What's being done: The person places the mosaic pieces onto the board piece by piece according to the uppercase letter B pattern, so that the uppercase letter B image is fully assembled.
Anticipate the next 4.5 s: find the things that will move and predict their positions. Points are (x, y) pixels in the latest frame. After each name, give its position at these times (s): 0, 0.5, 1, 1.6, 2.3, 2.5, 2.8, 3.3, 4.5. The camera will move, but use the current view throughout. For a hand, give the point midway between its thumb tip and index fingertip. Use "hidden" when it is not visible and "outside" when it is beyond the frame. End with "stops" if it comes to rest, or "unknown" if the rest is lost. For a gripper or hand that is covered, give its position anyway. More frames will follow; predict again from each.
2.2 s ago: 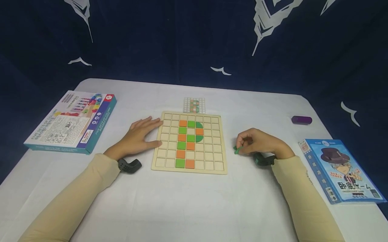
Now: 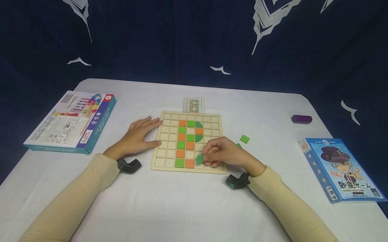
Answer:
right hand: (208, 158) (205, 162) (206, 163) (206, 162) (234, 139) (242, 136) (251, 133) (254, 134) (251, 140)

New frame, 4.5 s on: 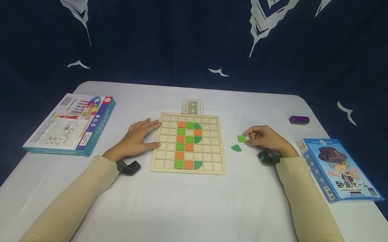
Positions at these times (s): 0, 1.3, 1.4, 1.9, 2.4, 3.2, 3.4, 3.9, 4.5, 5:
light green square tile: (242, 138) (224, 137) (221, 139) (206, 148) (200, 154) (198, 156) stops
right hand: (249, 140) (231, 139) (228, 141) (214, 151) (208, 156) (207, 158) (207, 157) (209, 154) (230, 142) (240, 142)

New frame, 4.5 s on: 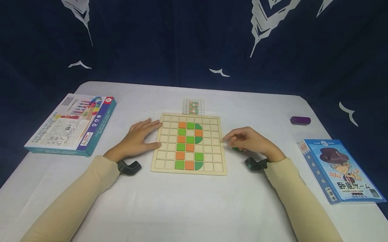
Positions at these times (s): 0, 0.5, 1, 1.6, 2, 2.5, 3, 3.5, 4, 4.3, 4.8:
dark green quarter-circle tile: (236, 149) (236, 149) (237, 148) (237, 144) (239, 143) (228, 139) (212, 142) (202, 146) (199, 149) stops
right hand: (230, 143) (241, 143) (240, 151) (242, 148) (244, 143) (231, 137) (217, 140) (207, 144) (203, 148) stops

